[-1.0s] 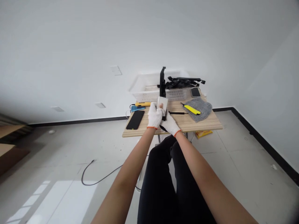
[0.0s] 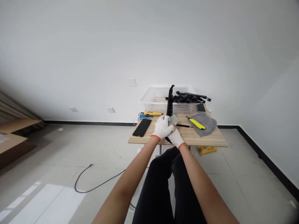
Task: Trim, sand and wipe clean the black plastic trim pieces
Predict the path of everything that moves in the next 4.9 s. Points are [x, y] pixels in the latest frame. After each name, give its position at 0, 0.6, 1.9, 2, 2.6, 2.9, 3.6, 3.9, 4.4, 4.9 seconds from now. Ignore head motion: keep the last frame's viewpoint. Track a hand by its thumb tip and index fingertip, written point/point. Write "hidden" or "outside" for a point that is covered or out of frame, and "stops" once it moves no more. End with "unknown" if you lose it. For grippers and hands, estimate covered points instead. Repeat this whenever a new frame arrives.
long black plastic trim piece: [170, 112] [170, 111] [168, 109] [166, 109] [167, 111] [166, 112] [166, 110] [160, 112] [168, 121] [171, 117]
white and grey-green sanding block: [171, 121] [167, 121] [153, 107] [155, 110] [152, 120] [156, 123] [164, 117] [162, 120] [175, 129] [176, 122]
left hand: [173, 125]/[170, 121] [165, 116]/[163, 121] [153, 105]/[153, 109] [155, 108]/[155, 111] [152, 118]/[150, 123] [156, 121]/[155, 125] [164, 113]/[163, 113] [162, 115]/[161, 116] [170, 126]/[166, 121] [175, 131]/[171, 121]
right hand: [160, 129]/[162, 125] [163, 132]/[165, 122] [161, 133]/[167, 124] [161, 133]/[166, 124] [163, 133]/[165, 127] [163, 134]/[163, 127] [163, 132]/[163, 127] [162, 132]/[162, 128] [174, 119]/[175, 122] [179, 119]/[180, 118]

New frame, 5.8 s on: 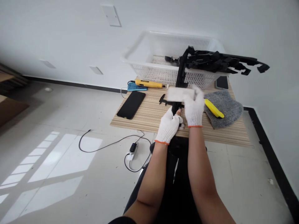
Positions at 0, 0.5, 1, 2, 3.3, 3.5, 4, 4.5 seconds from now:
long black plastic trim piece: [178, 96] [179, 95] [178, 92] [177, 91] [174, 94] [173, 95] [173, 97] [172, 97]
white and grey-green sanding block: [180, 95] [184, 96] [184, 97] hidden [174, 98] [184, 93] [189, 101] [193, 101]
left hand: [183, 112]/[181, 111] [183, 111]/[181, 111] [183, 111]/[180, 111] [183, 112]/[180, 112] [181, 112]/[178, 112] [181, 114]/[179, 112] [179, 120]/[174, 103] [181, 117]/[177, 107]
right hand: [186, 91]/[192, 85] [188, 94]/[189, 88] [187, 98]/[189, 91] unknown

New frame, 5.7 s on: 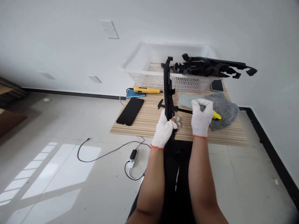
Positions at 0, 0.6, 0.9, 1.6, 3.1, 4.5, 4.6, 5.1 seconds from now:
long black plastic trim piece: [169, 103] [170, 111] [171, 114] [174, 122] stops
white and grey-green sanding block: [191, 101] [190, 98] [192, 107] [186, 102] [179, 98] [183, 105] [175, 105] [179, 109]
left hand: [179, 120]/[175, 110] [179, 115]/[175, 112] [178, 114]/[175, 110] [180, 123]/[175, 106] [181, 123]/[180, 112] [179, 123]/[179, 118] [179, 123]/[179, 120] [179, 124]/[179, 122]
right hand: [189, 102]/[191, 105] [195, 103]/[195, 96] [207, 101]/[195, 100] [189, 102]/[190, 98] [187, 95]/[187, 95] [185, 103]/[184, 105] [182, 105]/[183, 109] [190, 99]/[190, 100]

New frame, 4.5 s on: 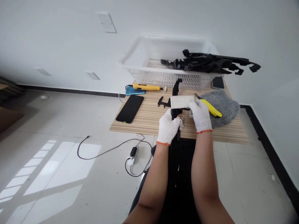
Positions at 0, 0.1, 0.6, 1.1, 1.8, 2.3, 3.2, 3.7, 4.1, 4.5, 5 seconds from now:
white and grey-green sanding block: [183, 102] [175, 102] [179, 107] [178, 102] [179, 100] [174, 101] [178, 101] [179, 103] [181, 100] [177, 102] [178, 101]
right hand: [185, 100]/[185, 103] [182, 103]/[183, 106] [190, 96]/[190, 98] [186, 97]/[188, 94] [187, 96]/[188, 93] [184, 95]/[183, 91] [185, 97]/[185, 93] [185, 100]/[186, 97] [187, 99]/[187, 95] [183, 100]/[183, 96] [183, 99]/[184, 95]

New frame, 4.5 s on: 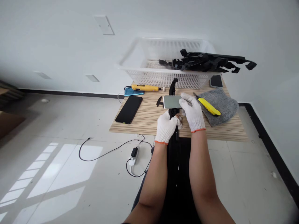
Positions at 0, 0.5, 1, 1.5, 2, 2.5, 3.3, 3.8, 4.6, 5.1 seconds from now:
white and grey-green sanding block: [175, 102] [176, 101] [182, 97] [183, 97] [182, 88] [186, 92] [179, 99] [177, 103] [180, 106] [176, 102]
right hand: [181, 100]/[181, 96] [182, 99]/[182, 95] [185, 96]/[187, 92] [186, 96]/[187, 92] [187, 87]/[188, 84] [188, 90]/[188, 88] [187, 92]/[187, 90] [185, 98]/[184, 95] [187, 98]/[190, 106] [184, 98]/[184, 97]

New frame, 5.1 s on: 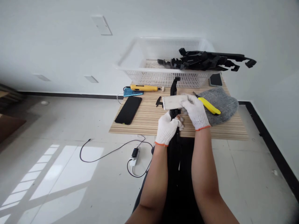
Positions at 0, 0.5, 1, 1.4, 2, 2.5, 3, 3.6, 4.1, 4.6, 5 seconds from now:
white and grey-green sanding block: [176, 102] [173, 102] [172, 103] [184, 96] [177, 96] [176, 105] [176, 101] [185, 95] [194, 84] [179, 101] [182, 100]
right hand: [183, 97]/[183, 97] [182, 94]/[183, 93] [182, 97]/[184, 89] [186, 98]/[188, 91] [183, 98]/[183, 95] [183, 98]/[184, 96] [181, 97]/[182, 93] [186, 94]/[187, 91] [186, 97]/[191, 86] [185, 95]/[184, 100] [185, 94]/[184, 99]

